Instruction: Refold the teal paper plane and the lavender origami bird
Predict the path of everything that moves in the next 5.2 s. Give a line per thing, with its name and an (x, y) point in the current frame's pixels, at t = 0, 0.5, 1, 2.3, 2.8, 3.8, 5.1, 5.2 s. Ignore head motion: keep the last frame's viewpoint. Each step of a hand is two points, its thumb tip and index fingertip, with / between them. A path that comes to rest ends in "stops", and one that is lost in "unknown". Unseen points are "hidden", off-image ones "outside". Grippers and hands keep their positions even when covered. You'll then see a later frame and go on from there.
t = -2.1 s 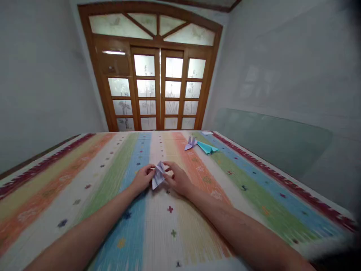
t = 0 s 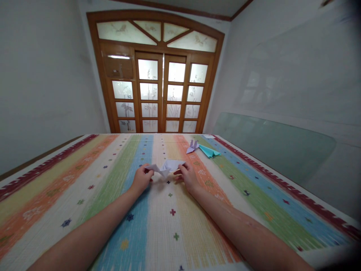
white origami paper: (166, 169) (168, 166) (173, 170) (173, 165) (168, 166) (174, 168) stops
left hand: (153, 171)/(154, 171) (150, 166)/(154, 169) (161, 184)/(170, 178) (166, 184)/(166, 178) (164, 179)/(167, 177) (166, 183)/(170, 180) (161, 173)/(162, 175) (162, 173)/(163, 175)
right hand: (179, 166)/(179, 167) (182, 164)/(182, 166) (181, 164)/(180, 165) (183, 163)/(183, 164) (176, 167)/(180, 161) (174, 169)/(174, 158) (169, 171)/(168, 170) (169, 172)/(168, 171)

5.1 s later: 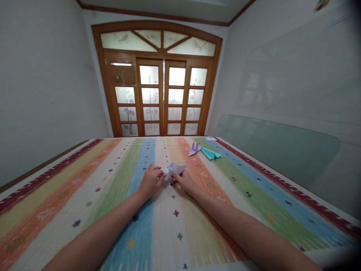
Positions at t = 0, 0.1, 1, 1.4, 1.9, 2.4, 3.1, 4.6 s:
white origami paper: (174, 170) (175, 170) (163, 179) (164, 184) (168, 187) (167, 188) (171, 181) (168, 189)
left hand: (165, 176)/(166, 178) (165, 176)/(166, 178) (167, 170)/(166, 176) (165, 178)/(163, 183) (165, 183)/(162, 188) (168, 189)/(170, 189) (165, 187)/(170, 185) (162, 185)/(164, 181)
right hand: (172, 174)/(171, 173) (172, 174)/(171, 174) (172, 174)/(171, 165) (170, 177)/(169, 169) (172, 176)/(169, 169) (169, 179)/(165, 176) (173, 174)/(170, 179) (170, 179)/(173, 180)

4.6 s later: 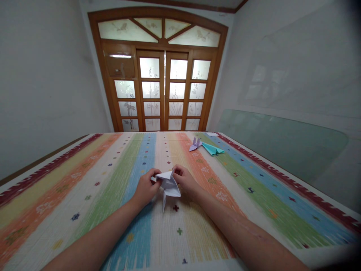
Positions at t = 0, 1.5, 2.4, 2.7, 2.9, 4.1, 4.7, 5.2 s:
white origami paper: (168, 184) (161, 176) (158, 175) (159, 172) (159, 170) (171, 165) stops
left hand: (162, 179)/(163, 176) (156, 170)/(156, 173) (149, 168)/(148, 167) (147, 169)/(144, 162) (147, 170)/(144, 160) (161, 176)/(163, 176) (162, 179)/(164, 178) (161, 176)/(162, 177)
right hand: (170, 173)/(173, 175) (171, 176)/(167, 176) (169, 183)/(166, 166) (173, 177)/(169, 162) (174, 171)/(172, 160) (182, 164)/(181, 156) (181, 164)/(181, 158) (180, 166)/(183, 155)

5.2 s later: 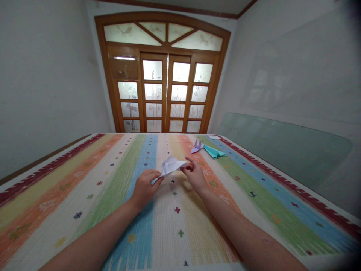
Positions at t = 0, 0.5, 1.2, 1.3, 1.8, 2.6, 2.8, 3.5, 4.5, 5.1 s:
white origami paper: (171, 166) (167, 171) (173, 179) (172, 177) (173, 185) (168, 171) (168, 171) (165, 163) (170, 182) (164, 176)
left hand: (163, 178)/(163, 178) (157, 171)/(158, 179) (166, 183)/(162, 177) (165, 182)/(163, 175) (163, 183)/(167, 172) (154, 173)/(154, 173) (155, 175)/(158, 173) (147, 165)/(147, 167) (153, 173)/(155, 170) (149, 170)/(148, 161)
right hand: (182, 168)/(185, 158) (186, 166)/(184, 164) (185, 171)/(183, 169) (186, 170)/(184, 168) (186, 168)/(188, 167) (181, 166)/(181, 169) (175, 173)/(176, 173) (185, 166)/(183, 164) (188, 163)/(186, 164) (180, 170)/(181, 159)

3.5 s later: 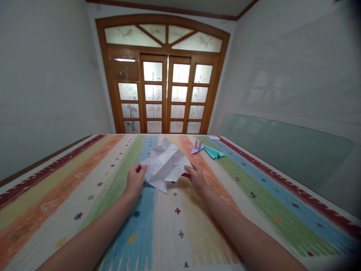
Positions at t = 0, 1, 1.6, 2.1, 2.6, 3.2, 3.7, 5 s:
white origami paper: (165, 164) (170, 183) (164, 177) (165, 179) (162, 173) (167, 170) (162, 176) hidden
left hand: (147, 166)/(147, 168) (153, 174)/(156, 171) (149, 171)/(148, 161) (149, 171)/(147, 161) (149, 172)/(146, 159) (151, 173)/(153, 168) (145, 175)/(148, 172) unknown
right hand: (185, 167)/(183, 165) (188, 164)/(186, 164) (180, 171)/(181, 159) (182, 168)/(181, 160) (178, 178)/(175, 171) (183, 171)/(181, 165) (186, 169)/(183, 165) (184, 176)/(180, 174)

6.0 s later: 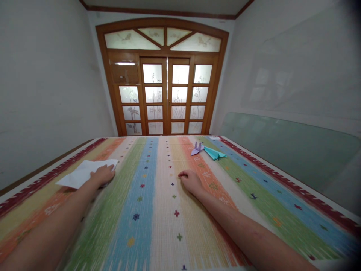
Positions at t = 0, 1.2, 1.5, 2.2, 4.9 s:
white origami paper: (89, 173) (73, 177) stops
left hand: (115, 170)/(114, 166) (149, 172)/(146, 166) unknown
right hand: (184, 178)/(180, 177) (183, 177)/(178, 176) (182, 177)/(178, 177) (180, 181)/(177, 174) (200, 150)/(201, 151)

